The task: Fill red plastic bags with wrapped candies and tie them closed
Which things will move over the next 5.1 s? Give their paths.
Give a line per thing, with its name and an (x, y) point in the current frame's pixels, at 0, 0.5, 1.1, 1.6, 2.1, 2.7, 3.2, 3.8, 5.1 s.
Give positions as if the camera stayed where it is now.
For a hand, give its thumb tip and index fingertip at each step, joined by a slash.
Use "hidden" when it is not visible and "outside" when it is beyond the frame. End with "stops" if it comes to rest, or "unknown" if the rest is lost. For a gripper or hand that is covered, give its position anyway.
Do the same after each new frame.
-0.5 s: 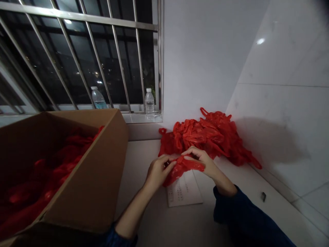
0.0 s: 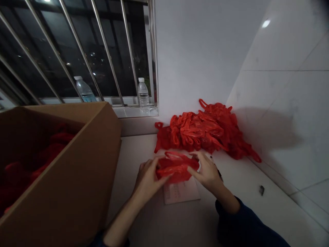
red plastic bag with candies: (175, 169) (167, 175) (174, 177) (174, 172) (178, 169) (174, 170) (173, 168) (173, 168) (174, 171)
red candy with round white label: hidden hidden hidden hidden hidden (171, 163) (173, 167) (174, 170) (176, 162)
left hand: (166, 170)/(165, 162) (153, 168)/(150, 156) (157, 177)/(157, 157) (158, 176)/(160, 161) (154, 175)/(163, 170) (155, 174)/(159, 159) (170, 175)/(171, 175) (167, 171)/(168, 176) (162, 175)/(163, 158)
right hand: (189, 164)/(192, 159) (174, 183)/(171, 183) (188, 176)/(183, 165) (184, 180)/(178, 159) (184, 163)/(182, 162) (174, 166)/(176, 167) (172, 171)/(174, 170) (178, 165)/(178, 171) (181, 170)/(177, 164)

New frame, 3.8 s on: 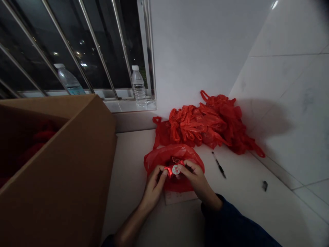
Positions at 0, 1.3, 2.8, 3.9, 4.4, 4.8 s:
red candy with round white label: (174, 169) (176, 160) hidden hidden hidden hidden
left hand: (167, 171)/(169, 175) (161, 174)/(162, 156) (167, 171)/(168, 177) (163, 171)/(163, 157) (162, 170)/(161, 156) (159, 170)/(160, 159)
right hand: (179, 164)/(179, 170) (181, 168)/(177, 162) (173, 170)/(175, 177) (177, 167)/(171, 160) (179, 159)/(176, 158) (191, 161)/(185, 156)

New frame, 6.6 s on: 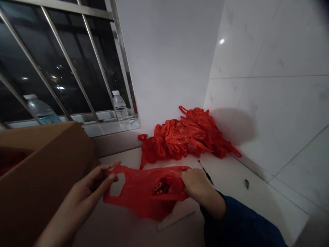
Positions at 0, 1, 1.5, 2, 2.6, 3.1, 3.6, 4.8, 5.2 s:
red plastic bag with candies: (153, 191) (158, 204) (161, 207) (159, 204) (167, 198) (167, 198) (167, 198) (160, 203) (161, 198)
dark red candy packet with white print: hidden hidden hidden hidden (162, 192) (163, 185) (163, 186) hidden hidden
left hand: (117, 175)/(119, 163) (138, 207)/(143, 189) (141, 223)/(146, 188) (140, 211)/(143, 184) (151, 189)/(153, 190) (150, 182)/(150, 190) (152, 182)/(150, 194) (142, 212)/(144, 178) (142, 203)/(142, 173)

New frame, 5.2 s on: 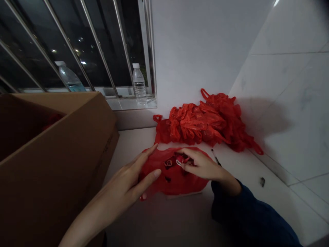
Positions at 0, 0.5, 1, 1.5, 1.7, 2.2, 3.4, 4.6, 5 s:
red plastic bag with candies: (175, 172) (179, 177) (179, 177) (179, 177) (179, 177) (176, 173) (178, 168) (176, 185) (176, 176)
crimson candy packet with white label: (181, 161) (174, 163) (172, 155) (173, 155) (173, 155) (181, 173) hidden hidden hidden
left hand: (157, 173)/(158, 147) (166, 161)/(163, 166) (171, 163)/(165, 170) (167, 157)/(160, 166) (169, 158)/(162, 167) (158, 168)/(156, 149) (140, 161)/(138, 145) (172, 170)/(182, 159) (175, 159)/(169, 148)
right hand: (180, 167)/(174, 156) (180, 172)/(175, 155) (179, 152)/(172, 151) (176, 160)/(172, 148) (175, 163)/(172, 153) (196, 165)/(192, 161) (222, 152)/(220, 145) (166, 166)/(157, 161) (179, 146)/(169, 150)

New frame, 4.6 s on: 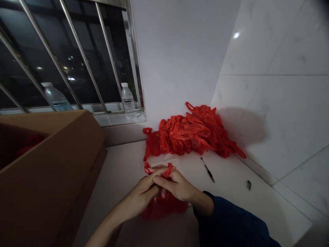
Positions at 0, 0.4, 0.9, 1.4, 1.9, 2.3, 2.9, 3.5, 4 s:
red plastic bag with candies: (164, 200) (165, 191) (166, 193) (164, 188) (164, 186) (168, 189) (165, 191) stops
left hand: (162, 184)/(171, 172) (163, 173)/(158, 162) (164, 178)/(164, 165) (151, 163)/(156, 157) (140, 158)/(142, 153) (164, 181)/(162, 164) (164, 186)/(164, 173) stops
right hand: (155, 180)/(147, 177) (167, 160)/(159, 164) (165, 174)/(165, 171) (172, 172)/(175, 175) (188, 180)/(193, 183) (174, 201)/(174, 165) (166, 189)/(165, 170) (165, 190)/(164, 172) (164, 190)/(163, 174)

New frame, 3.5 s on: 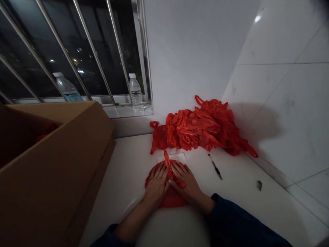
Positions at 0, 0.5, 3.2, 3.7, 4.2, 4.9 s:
small red plastic bag: (159, 137) (159, 137) (159, 137) (159, 137) (153, 145) (172, 167)
right hand: (170, 182)/(170, 165) (170, 182)/(169, 167) (186, 179)/(187, 185) (149, 149)/(149, 144) (156, 142)/(159, 139) (178, 160)/(179, 160)

